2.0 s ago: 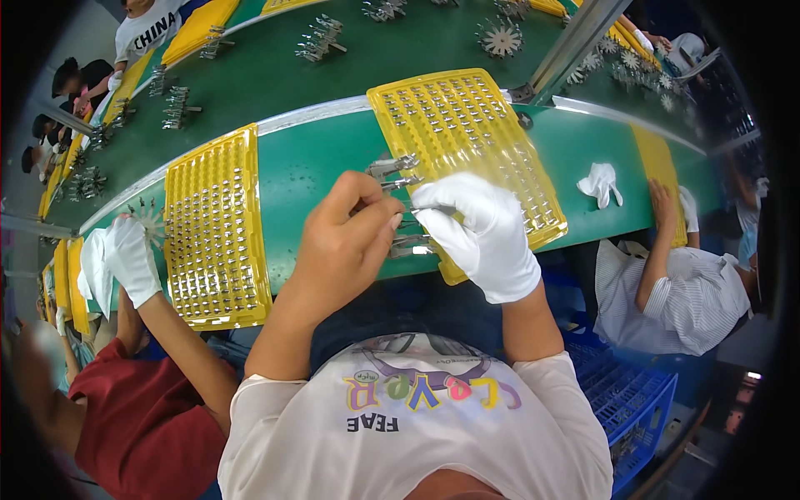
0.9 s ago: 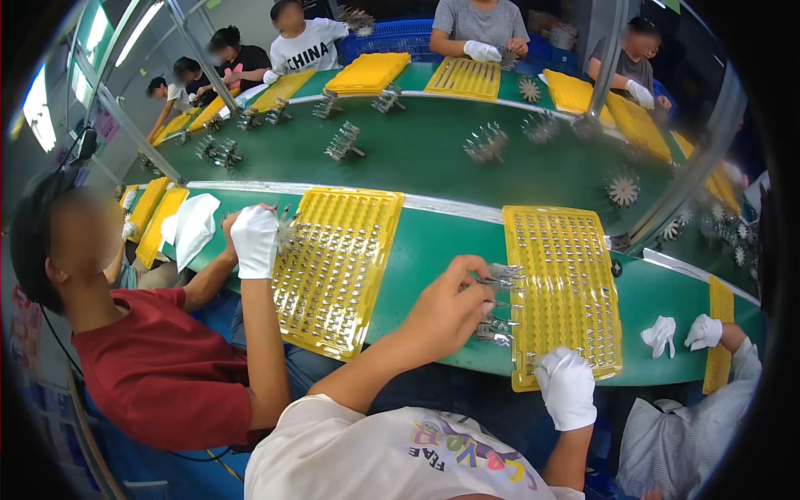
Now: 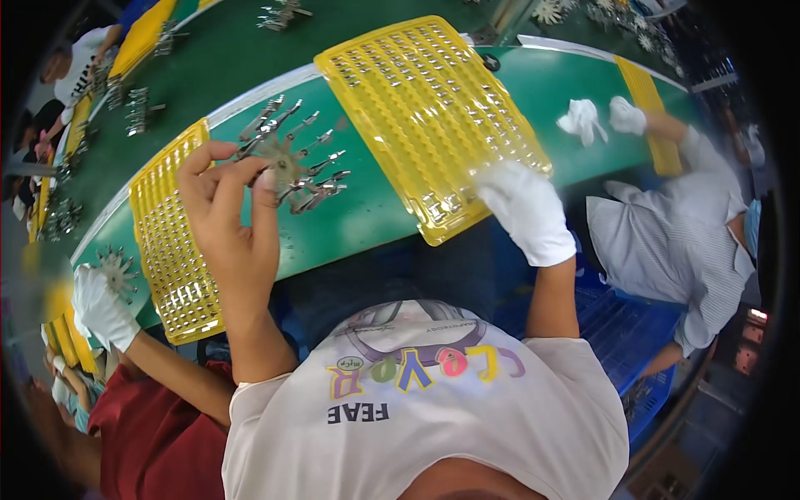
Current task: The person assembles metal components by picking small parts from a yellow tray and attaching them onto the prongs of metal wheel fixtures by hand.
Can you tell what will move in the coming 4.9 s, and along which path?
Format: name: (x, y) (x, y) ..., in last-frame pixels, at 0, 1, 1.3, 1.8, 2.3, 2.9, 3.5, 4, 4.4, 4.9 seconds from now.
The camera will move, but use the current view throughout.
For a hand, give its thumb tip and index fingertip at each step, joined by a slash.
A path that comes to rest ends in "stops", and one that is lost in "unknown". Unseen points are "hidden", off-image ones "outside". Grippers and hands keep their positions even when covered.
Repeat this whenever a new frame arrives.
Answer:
pronged metal wheel fixture: (288, 162) (327, 172) (345, 174) (353, 189) (352, 181) (245, 54) (217, 48) (239, 37) (257, 27) (257, 27)
small silver metal part: hidden (456, 175) (410, 174) (390, 183) hidden hidden hidden hidden hidden hidden
left hand: (266, 175)/(263, 162) (315, 188)/(314, 169) (328, 192)/(335, 178) (342, 205)/(340, 193) (348, 199)/(344, 192) (220, 53)/(217, 59) (220, 46)/(227, 47) (283, 15)/(270, 17) (327, 63)/(307, 48) (322, 86)/(309, 71)
right hand: (484, 192)/(485, 186) (446, 185)/(449, 176) (402, 183)/(399, 166) (386, 189)/(382, 179) (371, 190)/(374, 180) (477, 176)/(473, 168) (492, 189)/(490, 182) (498, 195)/(496, 189) (516, 188)/(512, 178) (518, 210)/(517, 202)

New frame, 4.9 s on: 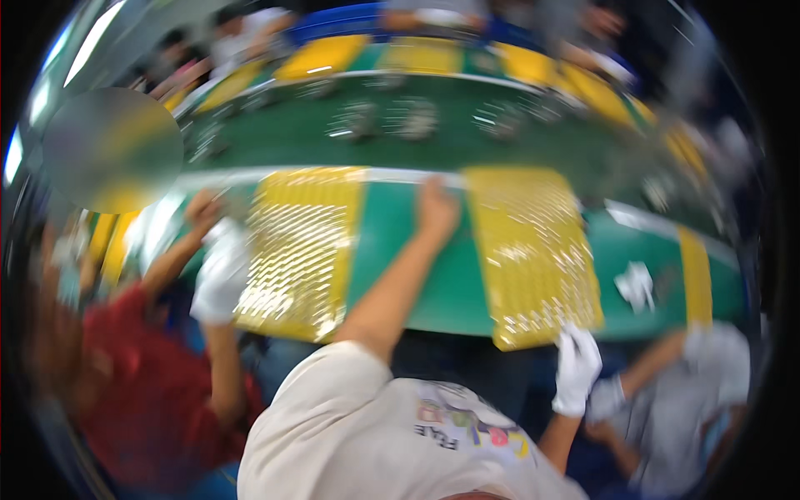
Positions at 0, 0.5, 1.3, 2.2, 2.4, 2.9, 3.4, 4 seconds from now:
left hand: (446, 194)/(440, 177) (422, 181)/(417, 166) (415, 186)/(413, 170) (415, 191)/(413, 174) (416, 191)/(414, 175) (416, 191)/(415, 175) (413, 191)/(412, 175) (426, 181)/(425, 167)
right hand: (565, 335)/(566, 328) (589, 375)/(593, 369) (566, 363)/(567, 358) (563, 353)/(565, 349) (560, 354)/(562, 350) (564, 355)/(565, 351) (659, 461)/(663, 459) outside

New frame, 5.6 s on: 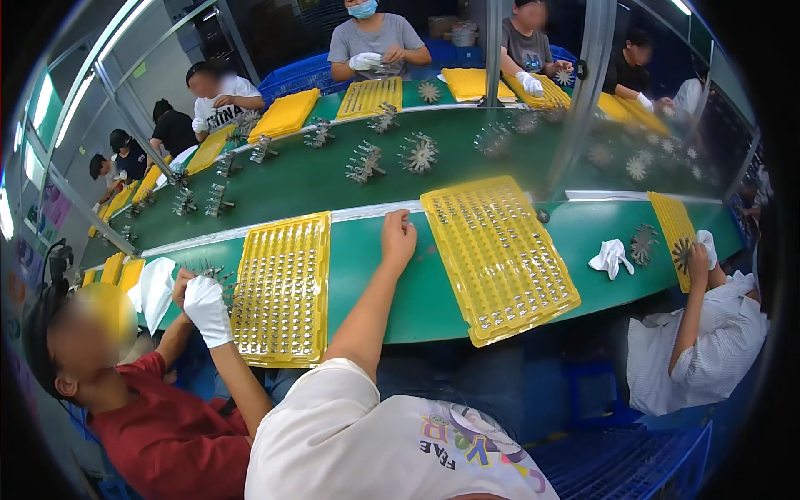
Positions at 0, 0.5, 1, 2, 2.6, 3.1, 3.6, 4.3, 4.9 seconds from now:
pronged metal wheel fixture: hidden hidden hidden (417, 283) (401, 278) (412, 283) (411, 277) (423, 282) (432, 284)
small silver metal part: hidden hidden hidden hidden hidden hidden (471, 281) (450, 279) (452, 286)
left hand: (410, 223)/(408, 210) (414, 225)/(411, 213) (415, 222)/(412, 210) (412, 282)/(417, 270) (386, 285)/(390, 276) (395, 291)/(399, 281) (402, 280)/(410, 270) (418, 287)/(426, 278) (425, 293)/(434, 281)

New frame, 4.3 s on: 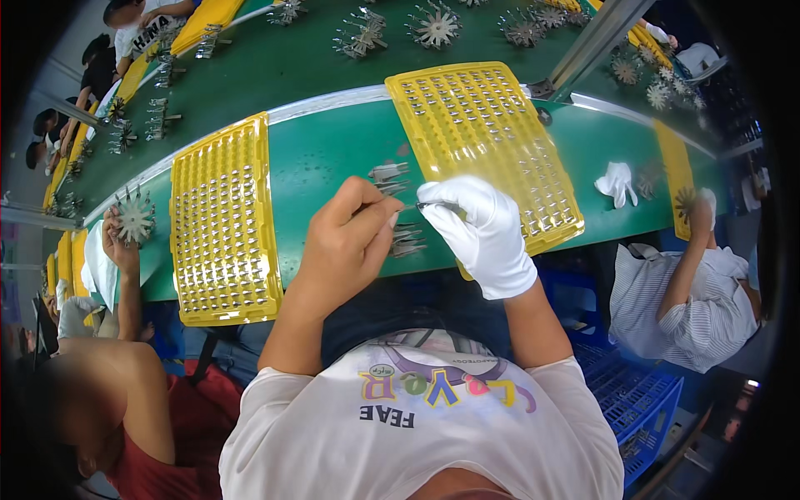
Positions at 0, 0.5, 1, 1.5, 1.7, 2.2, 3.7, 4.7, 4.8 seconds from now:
pronged metal wheel fixture: (396, 210) (408, 210) (399, 209) (397, 207) (403, 205) (405, 212) (417, 215) stops
left hand: (390, 217)/(400, 206) (400, 222)/(412, 206) (383, 223)/(390, 209) (377, 213)/(388, 196) (384, 209)/(393, 193) (395, 219)/(399, 210) (399, 211)/(408, 197) (409, 229)/(407, 219) (410, 229)/(408, 218)
right hand: (430, 209)/(429, 199) (431, 216)/(430, 206) (508, 147)/(507, 132) (503, 135)/(506, 135) (471, 184)/(468, 173) (434, 213)/(428, 200) (530, 158)/(531, 155) (435, 220)/(434, 211) (433, 220)/(433, 211)

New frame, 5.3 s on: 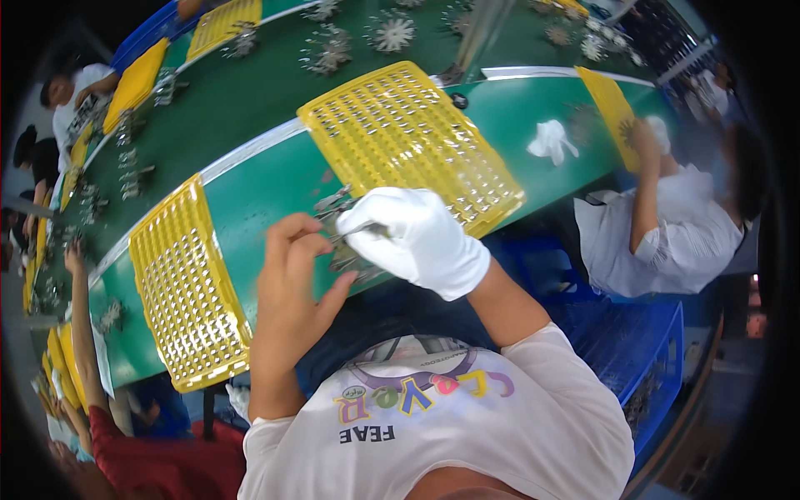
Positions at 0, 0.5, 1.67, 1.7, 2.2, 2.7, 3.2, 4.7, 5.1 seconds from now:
pronged metal wheel fixture: (344, 235) (329, 234) (342, 245) (341, 245) (331, 231) (342, 251) (341, 258) (339, 265) (341, 259)
left hand: (345, 274)/(327, 245) (315, 249)/(314, 231) (331, 249)/(330, 235) (331, 248)/(330, 235) (335, 245)/(327, 245) (148, 253)/(175, 261) (171, 217)/(160, 210) (171, 137)/(161, 139) (185, 112)/(175, 104)
right hand: (359, 237)/(352, 230) (465, 161)/(459, 150) (367, 230)/(359, 221) (369, 230)/(360, 221) (356, 229)/(352, 223) (359, 238)/(354, 228) (355, 248)/(350, 240) (355, 254)/(351, 245) (359, 248)/(354, 240)

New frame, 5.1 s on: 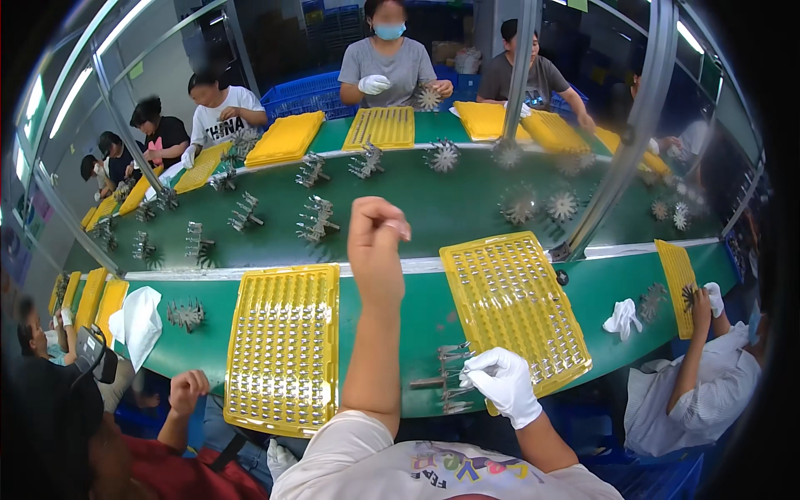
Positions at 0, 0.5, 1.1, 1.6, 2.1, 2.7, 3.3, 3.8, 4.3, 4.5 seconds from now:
pronged metal wheel fixture: (452, 379) (478, 377) (510, 382) (498, 377) (444, 336) (458, 345) (470, 362) (459, 362) (487, 375) (458, 367)
small silver metal part: hidden hidden hidden hidden hidden hidden (499, 357) (474, 367) (501, 366) hidden
left hand: (397, 222)/(395, 213) (401, 273)/(406, 249) (500, 402)/(509, 381) (483, 400)/(493, 389) (433, 344)/(436, 336) (439, 351)/(447, 339) (457, 367)/(461, 356) (457, 371)/(458, 367) (477, 392)/(485, 377) (442, 372)/(447, 359)
right hand: (469, 375)/(467, 367) (491, 370)/(492, 364) (516, 376)/(518, 366) (500, 380)/(502, 372) (573, 338)/(573, 330) (552, 334)/(555, 332) (494, 363)/(496, 355) (476, 372)/(475, 362) (494, 366)/(494, 361) (527, 343)/(524, 327)

